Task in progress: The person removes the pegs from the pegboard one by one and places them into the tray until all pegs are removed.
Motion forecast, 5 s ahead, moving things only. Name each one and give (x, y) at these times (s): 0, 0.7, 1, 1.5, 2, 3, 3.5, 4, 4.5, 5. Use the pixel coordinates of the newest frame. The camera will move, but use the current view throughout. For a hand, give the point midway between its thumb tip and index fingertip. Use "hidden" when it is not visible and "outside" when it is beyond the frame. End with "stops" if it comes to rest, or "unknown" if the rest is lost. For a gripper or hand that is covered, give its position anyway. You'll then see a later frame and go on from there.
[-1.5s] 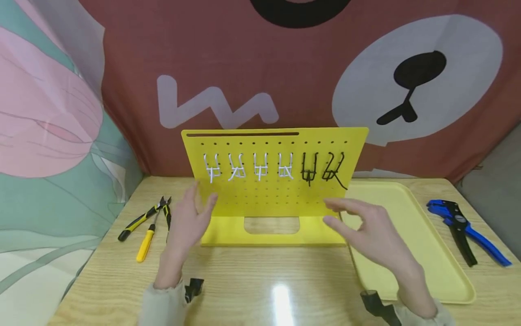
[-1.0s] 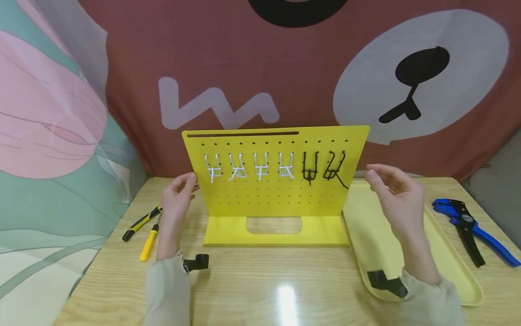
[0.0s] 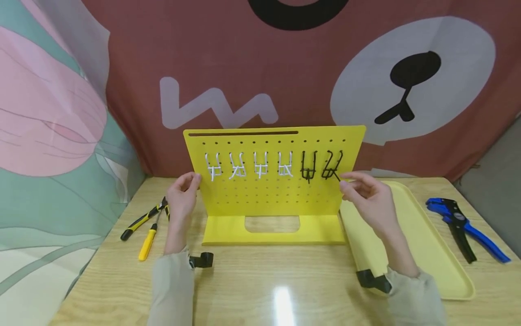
black wire peg hook: (331, 167) (331, 167) (331, 167) (337, 170) (346, 188) (354, 200) (350, 204) (352, 204) (359, 210) (357, 207)
right hand: (344, 181) (341, 181) (341, 182) (353, 179) (372, 182) (368, 188) (362, 190) (361, 190) (370, 197) (366, 192)

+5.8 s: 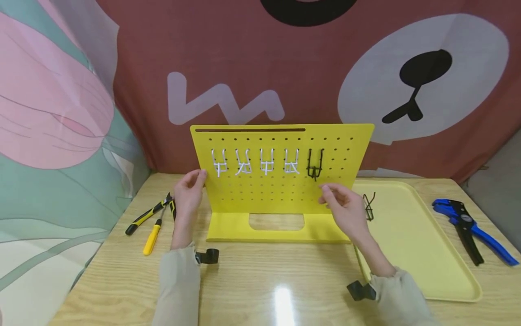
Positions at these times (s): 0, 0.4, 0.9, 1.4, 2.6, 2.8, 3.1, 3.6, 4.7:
black wire peg hook: (314, 166) (314, 166) (315, 163) (316, 163) (318, 167) (316, 178) (319, 191) (337, 198) (394, 196)
right hand: (326, 188) (325, 180) (314, 179) (314, 178) (317, 188) (321, 192) (331, 195) (352, 193) (410, 187)

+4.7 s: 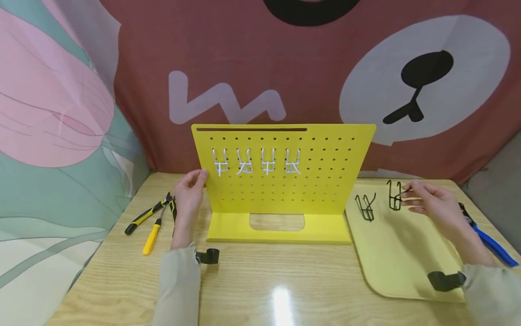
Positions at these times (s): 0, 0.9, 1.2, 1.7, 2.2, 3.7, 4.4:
black wire peg hook: (395, 197) (389, 207) stops
right hand: (411, 187) (398, 194) (396, 193) (396, 194) (394, 176) (298, 169) (296, 173)

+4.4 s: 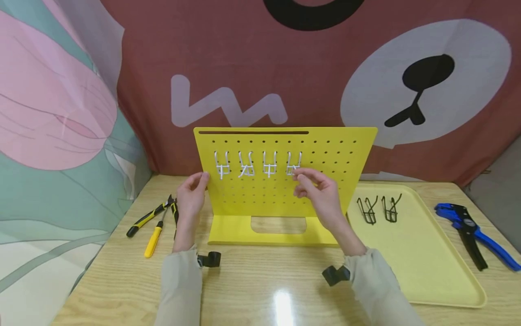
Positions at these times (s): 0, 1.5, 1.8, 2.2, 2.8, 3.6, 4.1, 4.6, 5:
white wire peg hook: (293, 165) (329, 207) (364, 200) (406, 187) (420, 201) (414, 213) stops
right hand: (297, 175) (342, 206) (377, 195) (422, 177) (433, 192) (424, 202) (433, 195) (377, 200) (329, 197)

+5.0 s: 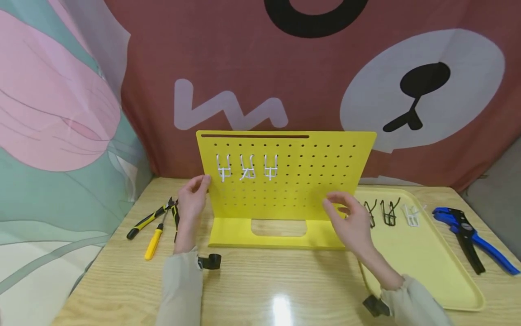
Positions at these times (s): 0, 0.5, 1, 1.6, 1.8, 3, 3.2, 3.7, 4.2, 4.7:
white wire peg hook: (270, 168) (270, 168) (271, 167) (270, 167) (270, 167) (269, 194) (279, 200) (314, 216) (348, 230) (368, 243)
right hand: (328, 200) (279, 187) (267, 178) (267, 177) (267, 178) (279, 194) (289, 199) (326, 210) (358, 222) (377, 234)

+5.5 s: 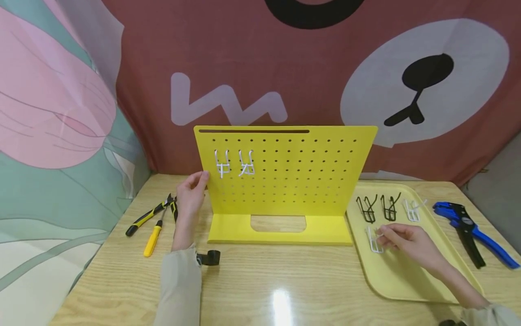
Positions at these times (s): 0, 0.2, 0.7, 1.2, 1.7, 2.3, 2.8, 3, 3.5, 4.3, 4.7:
white wire peg hook: (247, 164) (247, 164) (247, 164) (247, 164) (247, 164) (247, 164) (247, 164) (246, 163) (245, 162) (249, 166) (265, 172)
right hand: (383, 231) (383, 232) (380, 223) (341, 201) (287, 190) (253, 177) (242, 175) (239, 176) (239, 176) (247, 176) (267, 176)

